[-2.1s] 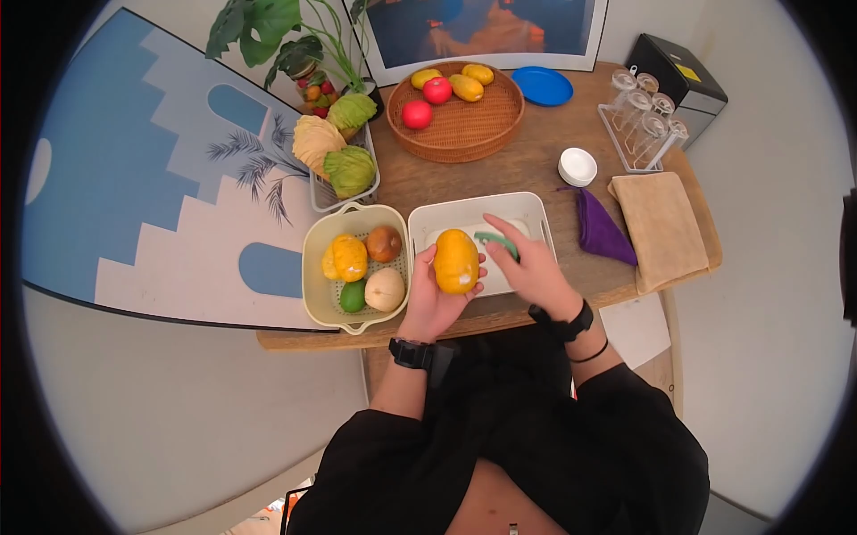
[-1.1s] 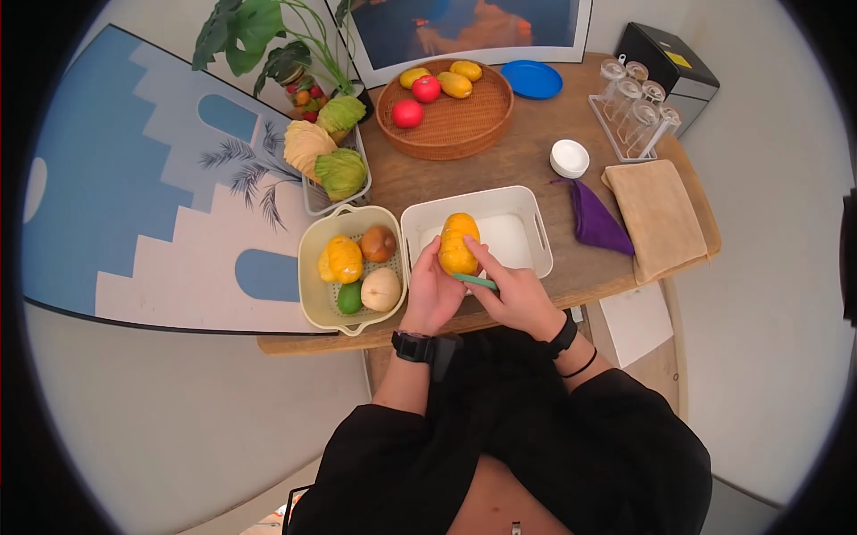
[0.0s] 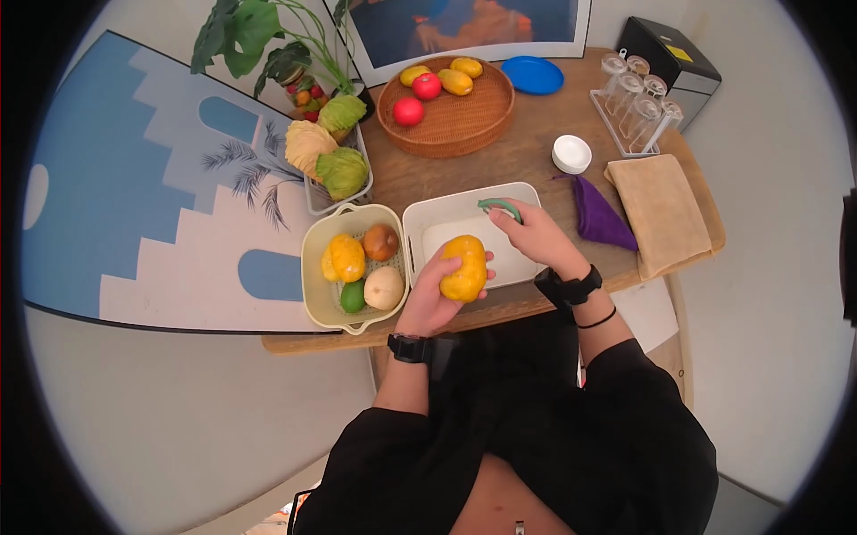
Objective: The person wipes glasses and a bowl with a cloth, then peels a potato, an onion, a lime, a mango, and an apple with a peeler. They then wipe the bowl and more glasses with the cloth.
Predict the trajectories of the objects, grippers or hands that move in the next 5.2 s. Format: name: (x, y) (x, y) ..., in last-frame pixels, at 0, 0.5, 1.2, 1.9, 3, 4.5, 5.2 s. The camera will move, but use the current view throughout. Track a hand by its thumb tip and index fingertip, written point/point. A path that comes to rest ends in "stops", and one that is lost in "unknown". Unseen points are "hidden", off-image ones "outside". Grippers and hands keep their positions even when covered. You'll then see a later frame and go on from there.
yellow potato: (463, 267) (462, 261) (459, 258) (461, 249) (472, 271) (312, 273) hidden
green peeler: (499, 206) (475, 273) (512, 210) (476, 283) (502, 230) (508, 225) (514, 226)
left hand: (451, 250)/(474, 242) (435, 238)/(471, 236) (433, 243)/(465, 243) (443, 243)/(465, 235) (491, 293)/(475, 243) (331, 269)/(278, 245) (446, 230)/(436, 197)
right hand: (492, 218)/(487, 204) (475, 277)/(468, 237) (500, 228)/(510, 191) (479, 283)/(474, 240) (502, 245)/(497, 223) (504, 234)/(500, 221) (511, 234)/(505, 220)

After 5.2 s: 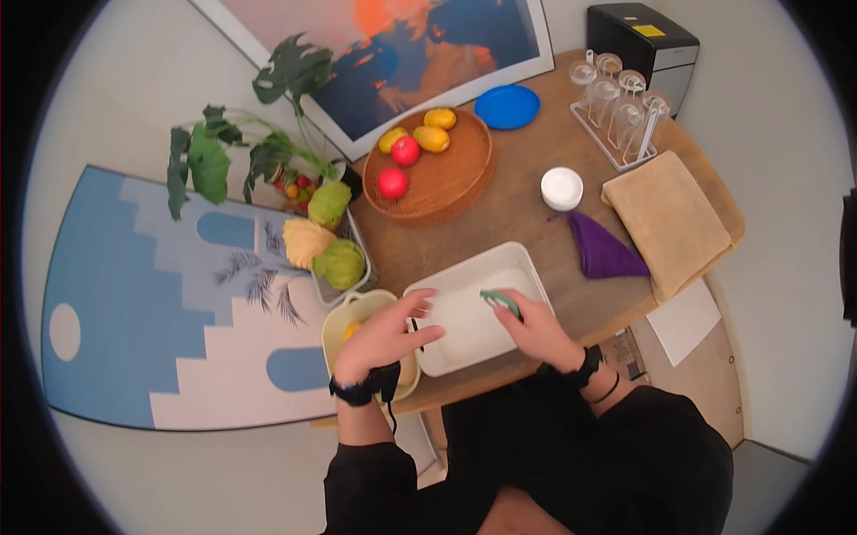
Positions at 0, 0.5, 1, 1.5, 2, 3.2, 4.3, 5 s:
yellow potato: (439, 119) (439, 119) (449, 122) (471, 124) (456, 282) (461, 342) (464, 335) (450, 327)
green peeler: (501, 300) (532, 278) (533, 281) (531, 275) (529, 292) (472, 350) (474, 348) (464, 370)
left hand: (431, 322)/(420, 287) (460, 139)/(444, 117) (459, 113)/(439, 106) (484, 134)/(464, 115) (443, 278)/(447, 264) (427, 340)/(454, 328) (429, 335)/(456, 320) (413, 330)/(448, 313)
right hand: (497, 310)/(492, 295) (527, 286)/(506, 286) (530, 287)/(508, 286) (527, 280)/(506, 280) (518, 283)/(501, 280) (468, 358)/(451, 318) (473, 356)/(454, 313) (466, 372)/(444, 329)

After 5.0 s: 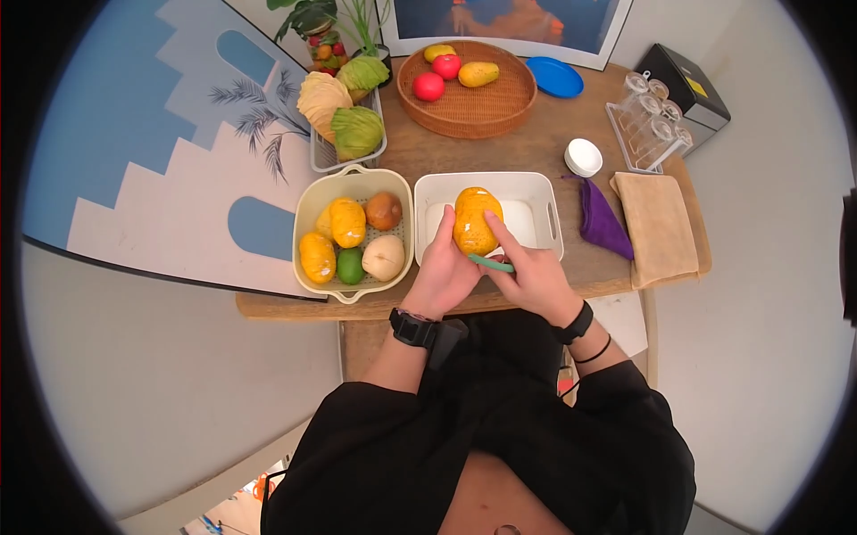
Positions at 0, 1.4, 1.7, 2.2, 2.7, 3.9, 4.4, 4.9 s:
yellow potato: (477, 221) (479, 246) (473, 246) (477, 236) (471, 246) (472, 228) (472, 258) (474, 237)
green peeler: (491, 263) (515, 229) (517, 224) (500, 246) (511, 228) (491, 271) (510, 219) (496, 252)
left hand: (444, 207)/(486, 202) (460, 231)/(483, 219) (460, 232)/(486, 225) (452, 218)/(480, 213) (459, 234)/(481, 221) (451, 216)/(478, 208) (459, 256)/(478, 225) (454, 221)/(478, 211)
right hand: (487, 269)/(490, 211) (502, 240)/(496, 200) (503, 240)/(494, 213) (491, 254)/(494, 204) (496, 242)/(488, 214) (483, 277)/(492, 209) (499, 230)/(486, 210) (486, 260)/(491, 204)

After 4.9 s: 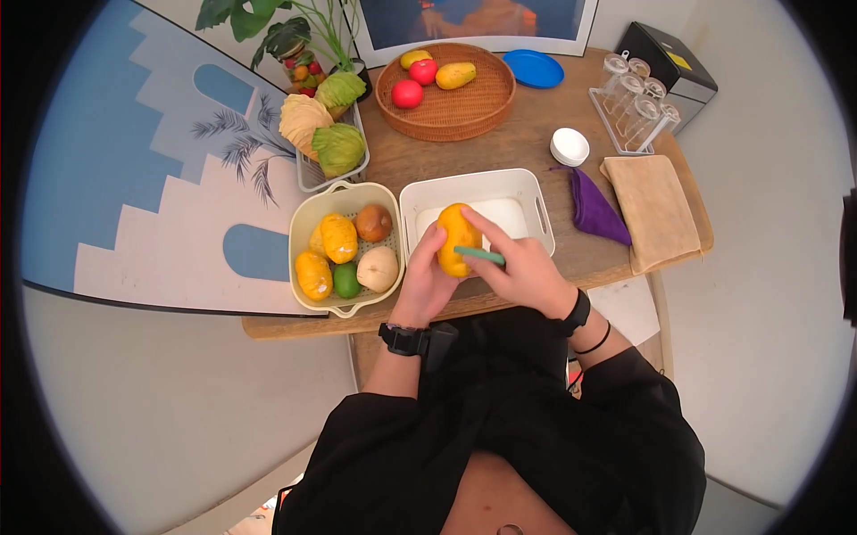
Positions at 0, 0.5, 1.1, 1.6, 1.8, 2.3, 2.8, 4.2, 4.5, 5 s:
yellow potato: (458, 241) (454, 245) (458, 267) (453, 239) (452, 255) (447, 230) (464, 261) (462, 232) (471, 260) (464, 233)
green peeler: (479, 254) (485, 255) (493, 216) (474, 268) (489, 231) (466, 280) (496, 224) (480, 273) (499, 226) (482, 274)
left hand: (435, 227)/(460, 214) (436, 235)/(459, 220) (445, 259)/(462, 225) (424, 219)/(460, 222) (431, 233)/(458, 222) (418, 217)/(456, 212) (436, 232)/(464, 225) (431, 221)/(465, 213) (443, 235)/(469, 224) (434, 221)/(469, 213)
right hand: (470, 263)/(469, 207) (478, 265)/(468, 213) (479, 229)/(477, 184) (470, 272)/(461, 217) (476, 243)/(468, 210) (465, 283)/(454, 225) (483, 237)/(469, 222) (473, 281)/(475, 208) (489, 240)/(475, 209) (476, 281)/(478, 208)

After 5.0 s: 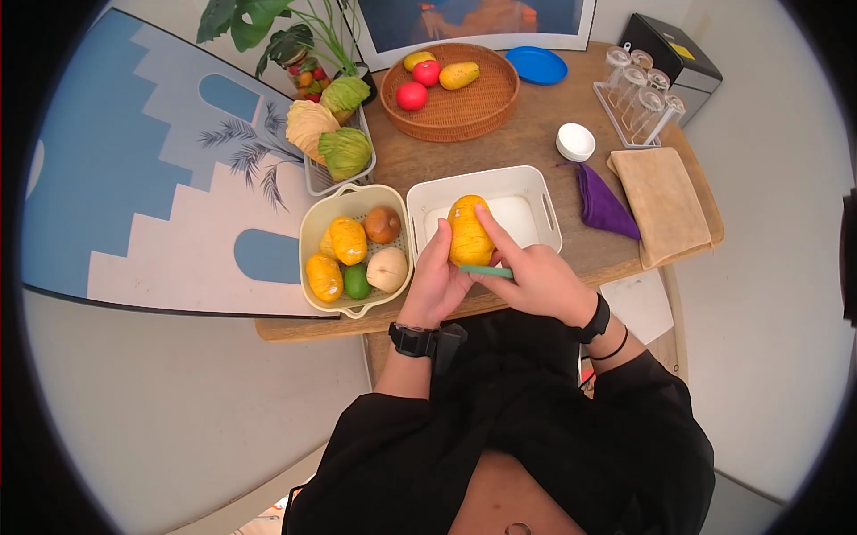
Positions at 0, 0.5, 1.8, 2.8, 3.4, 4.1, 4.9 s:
yellow potato: (470, 231) (476, 251) (466, 240) (470, 234) (475, 254) (484, 251) (478, 247)
green peeler: (487, 272) (513, 223) (502, 264) (487, 275) (512, 231) (523, 225) (505, 245)
left hand: (439, 220)/(474, 211) (446, 230)/(484, 222) (451, 232)/(480, 217) (437, 217)/(480, 214) (455, 242)/(487, 226) (455, 230)/(486, 218) (440, 228)/(479, 217)
right hand: (482, 278)/(481, 206) (500, 235)/(486, 197) (492, 273)/(487, 211) (484, 281)/(482, 212) (497, 245)/(481, 219) (511, 238)/(496, 213) (497, 260)/(491, 196)

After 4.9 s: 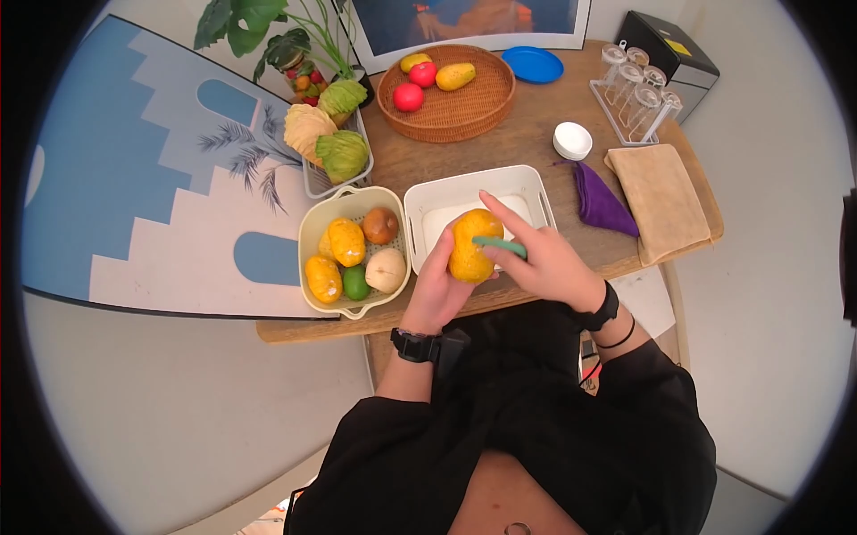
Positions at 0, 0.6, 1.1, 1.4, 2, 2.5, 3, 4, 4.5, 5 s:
yellow potato: (474, 246) (470, 237) (480, 256) (476, 232) (479, 263) (475, 234) (480, 255) (480, 245) (494, 258) (484, 230)
green peeler: (499, 243) (479, 292) (514, 221) (484, 280) (512, 225) (487, 275) (517, 227) (510, 249) (523, 217) (493, 278)
left hand: (436, 228)/(474, 216) (425, 221)/(481, 219) (441, 229)/(485, 222) (433, 219)/(486, 213) (448, 236)/(483, 228) (434, 220)/(482, 213) (451, 236)/(487, 225) (451, 232)/(489, 224) (465, 240)/(491, 222) (454, 224)/(492, 216)
right hand: (492, 258)/(485, 195) (484, 295)/(473, 230) (499, 235)/(485, 199) (485, 283)/(478, 219) (499, 237)/(483, 225) (484, 281)/(487, 209) (501, 244)/(483, 212) (498, 261)/(484, 208) (507, 231)/(492, 207) (490, 283)/(490, 213)

